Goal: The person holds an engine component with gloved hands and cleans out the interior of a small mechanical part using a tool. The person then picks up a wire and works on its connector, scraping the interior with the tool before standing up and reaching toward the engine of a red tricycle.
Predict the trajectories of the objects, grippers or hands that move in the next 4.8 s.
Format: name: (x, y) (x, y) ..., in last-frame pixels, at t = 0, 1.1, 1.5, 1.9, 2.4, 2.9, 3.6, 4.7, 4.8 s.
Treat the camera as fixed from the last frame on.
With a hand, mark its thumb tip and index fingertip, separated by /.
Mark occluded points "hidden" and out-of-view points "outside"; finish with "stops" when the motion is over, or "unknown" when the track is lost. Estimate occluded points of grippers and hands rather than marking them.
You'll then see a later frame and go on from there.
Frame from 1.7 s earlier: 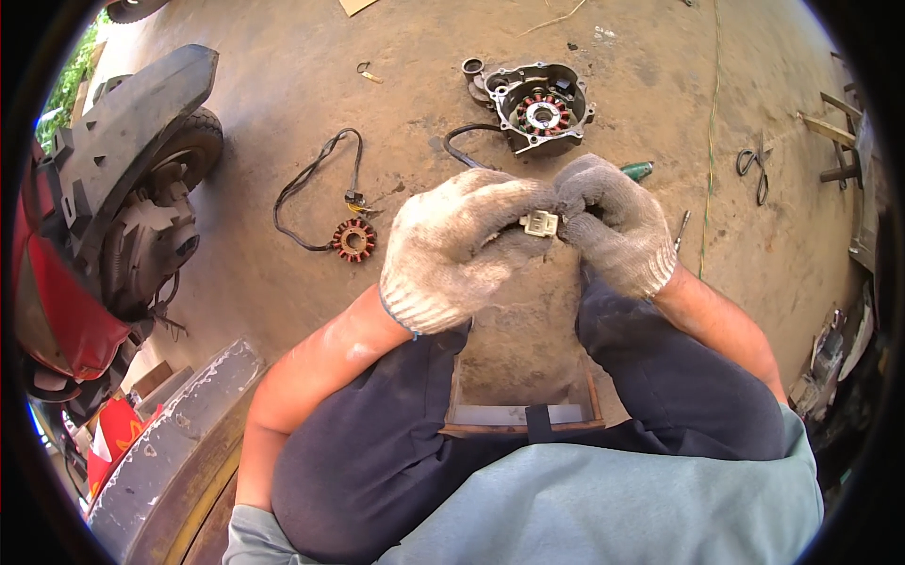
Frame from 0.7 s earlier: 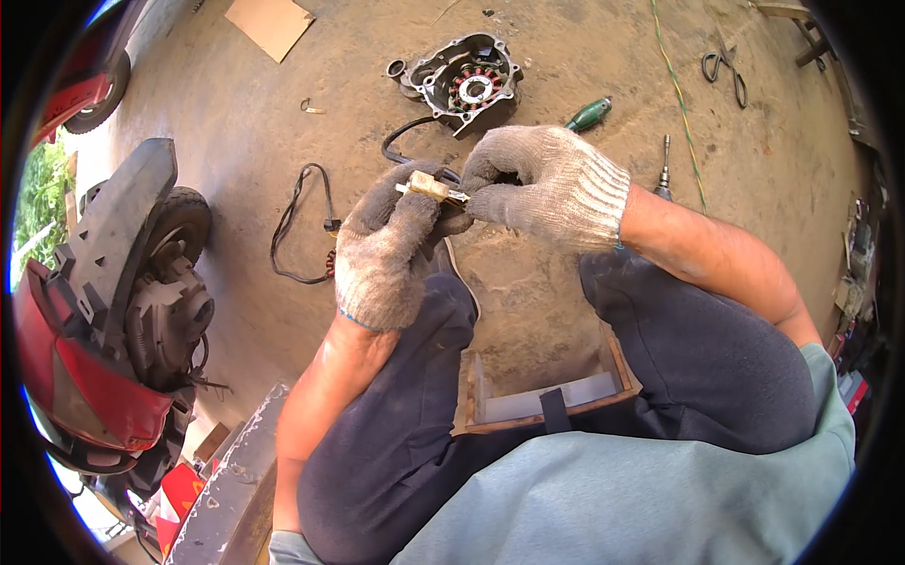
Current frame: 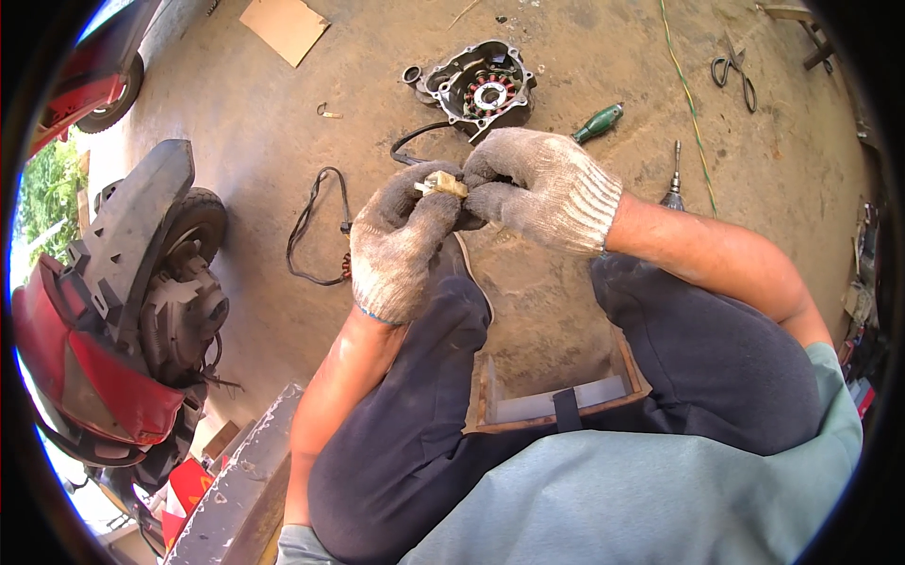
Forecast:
white plastic connector on black stator cable: (445, 185) (459, 201) (429, 191) (442, 184) (450, 191) (498, 185) (469, 208) stops
left hand: (442, 186)/(445, 162) (460, 203)/(464, 182) (428, 193)/(437, 171) (442, 186)/(451, 168) (459, 204)/(455, 178) (513, 208)/(479, 155) (466, 212)/(459, 182) (473, 216)/(470, 190) (474, 216)/(471, 191)
right hand: (480, 197)/(479, 173) (494, 204)/(485, 188) (473, 198)/(464, 176) (484, 184)/(477, 164) (492, 197)/(483, 179) (514, 173)/(500, 162) (503, 198)/(493, 180) (505, 201)/(501, 184) (506, 202)/(499, 186)

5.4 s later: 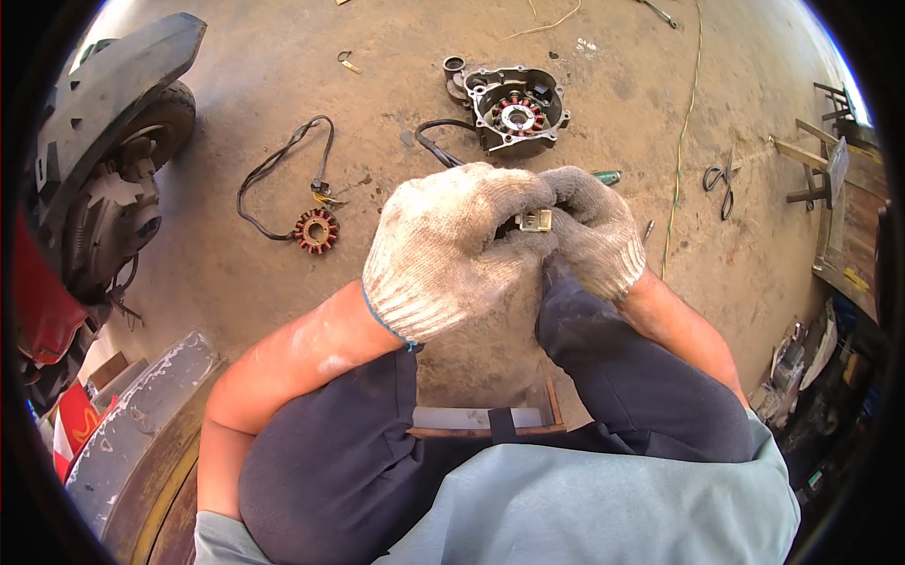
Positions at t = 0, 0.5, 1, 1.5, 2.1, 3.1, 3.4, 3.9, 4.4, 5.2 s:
white plastic connector on black stator cable: (534, 220) (515, 219) (523, 225) (520, 215) (500, 212) (497, 223) (528, 227) (515, 228) (506, 224) (519, 231)
left hand: (540, 242)/(548, 189) (526, 241)/(529, 189) (530, 244)/(528, 200) (526, 238)/(522, 189) (498, 233)/(498, 202) (498, 239)/(498, 211) (529, 237)/(534, 189) (526, 250)/(525, 205) (519, 243)/(517, 197) (525, 250)/(531, 204)
right hand: (536, 213)/(524, 190) (526, 216)/(513, 200) (529, 224)/(511, 201) (538, 221)/(531, 201) (539, 233)/(537, 215) (536, 225)/(535, 209) (539, 228)/(531, 199) (527, 227)/(514, 200) (523, 225)/(509, 199) (527, 231)/(512, 200)

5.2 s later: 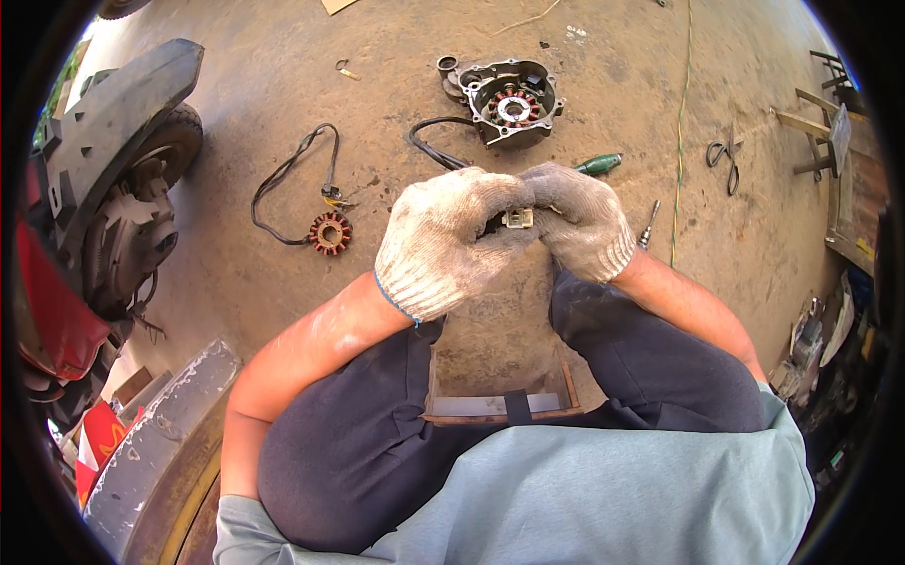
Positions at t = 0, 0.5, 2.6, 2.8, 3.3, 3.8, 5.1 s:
white plastic connector on black stator cable: (518, 218) (519, 215) (436, 130) (430, 126) (436, 141) (479, 214) (478, 226)
long green-handled screwdriver: (583, 168) (583, 168) (552, 180) (569, 195) (708, 199) (687, 215) (672, 271)
left hand: (524, 235)/(525, 190) (523, 227)/(522, 193) (427, 143)/(466, 144) (426, 140)/(457, 123) (464, 162)/(469, 151) (505, 230)/(507, 197) (505, 251)/(492, 226)
right hand: (527, 217)/(509, 189) (528, 213)/(508, 183) (591, 164)/(583, 157) (627, 205)/(620, 187) (697, 178)/(692, 189) (831, 219)/(794, 239) (795, 278)/(753, 235)

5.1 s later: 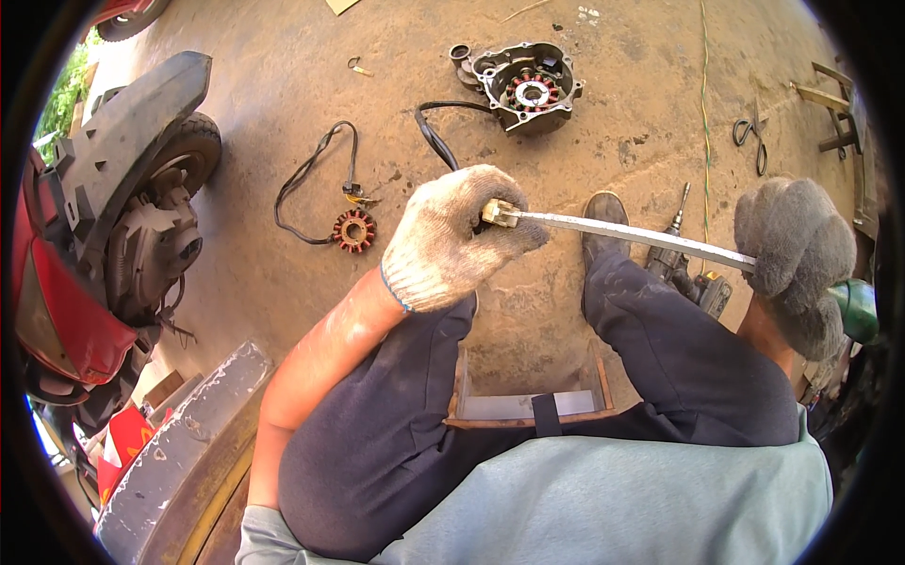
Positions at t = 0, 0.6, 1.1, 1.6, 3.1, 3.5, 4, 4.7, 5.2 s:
white plastic connector on black stator cable: (499, 213) (497, 204) (491, 199) (488, 192) (487, 194) (490, 196) (471, 178) (487, 193) (477, 183)
long green-handled screwdriver: (707, 253) (696, 223) (693, 225) (687, 235) (689, 225) (689, 238) (695, 198) (700, 234) (730, 137)
left hand: (529, 239)/(513, 213) (526, 223)/(506, 193) (521, 217)/(503, 190) (502, 197)/(496, 176) (504, 203)/(501, 167) (491, 197)/(500, 166) (494, 186)/(487, 159) (499, 204)/(500, 180) (482, 191)/(476, 169)
right hand: (838, 255)/(791, 207) (832, 245)/(770, 272) (824, 237)/(793, 262) (824, 265)/(797, 279) (827, 267)/(793, 263) (828, 245)/(795, 250) (836, 235)/(812, 251) (798, 289)/(764, 281) (733, 109)/(729, 124)

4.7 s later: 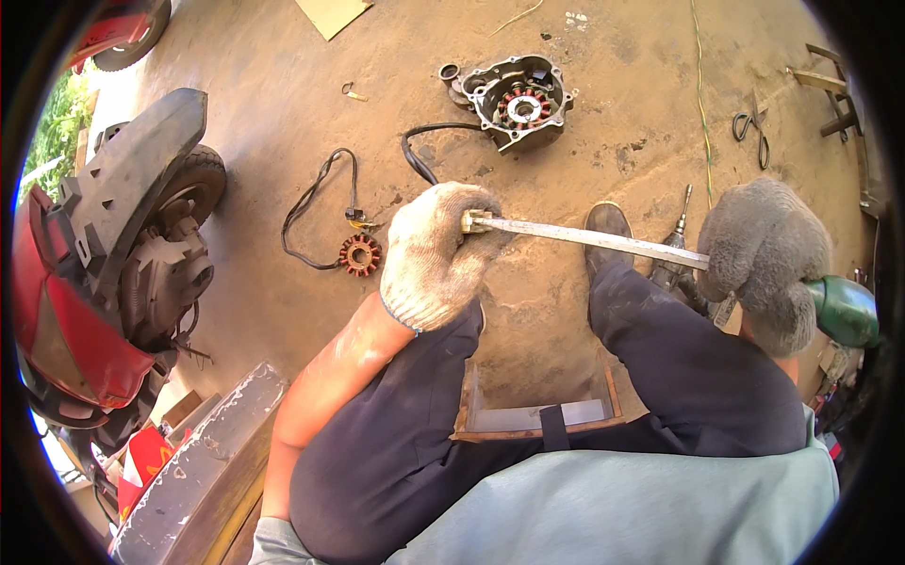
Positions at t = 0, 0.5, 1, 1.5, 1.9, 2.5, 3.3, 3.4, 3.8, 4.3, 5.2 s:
white plastic connector on black stator cable: (477, 222) (469, 210) (507, 215) (509, 236) (510, 253) (512, 273) stops
long green-handled screwdriver: (686, 257) (724, 139) (654, 122) (667, 116) stops
left hand: (491, 230)/(490, 207) (476, 216)/(469, 194) (513, 230)/(507, 220) (514, 250)/(521, 223) (508, 233)/(509, 218) (498, 230)/(501, 212) (482, 214)/(482, 209) (497, 226)/(499, 220) (506, 232)/(507, 221) (409, 148)/(411, 151) (222, 483)/(233, 471)
right hand: (784, 321)/(756, 303) (727, 108)/(724, 124) (646, 108)/(659, 104) (568, 109)/(590, 90) (552, 121)/(587, 93) (589, 119)/(608, 103) (620, 185)/(621, 166) (623, 185)/(622, 167) (641, 186)/(640, 172) (604, 21)/(615, 31) (816, 404)/(816, 410)

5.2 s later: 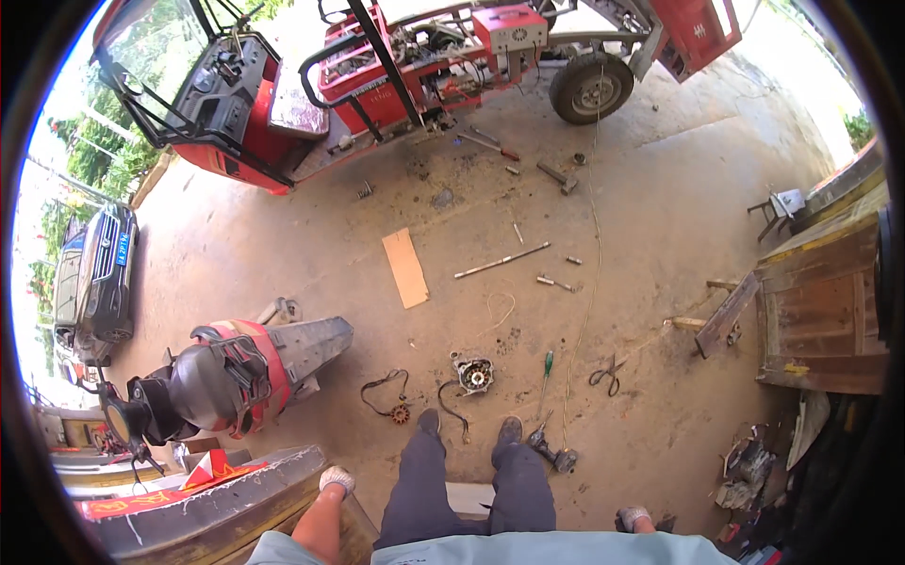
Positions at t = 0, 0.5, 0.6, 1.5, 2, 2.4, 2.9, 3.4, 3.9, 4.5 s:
left hand: (350, 473)/(347, 473) (367, 414)/(364, 427) (370, 408)/(370, 424) (325, 43)/(322, 46) (330, 47)/(328, 58) (334, 49)/(334, 54) (336, 48)/(336, 53) (334, 49)/(335, 53) (335, 50)/(335, 54) (333, 42)/(328, 54)
right hand: (617, 510)/(617, 513) (636, 389)/(631, 400) (635, 369)/(630, 381) (523, 95)/(524, 102) (426, 63)/(425, 65) (424, 75)/(426, 78) (438, 53)/(440, 56) (427, 53)/(430, 55) (434, 47)/(434, 48) (429, 92)/(435, 98)

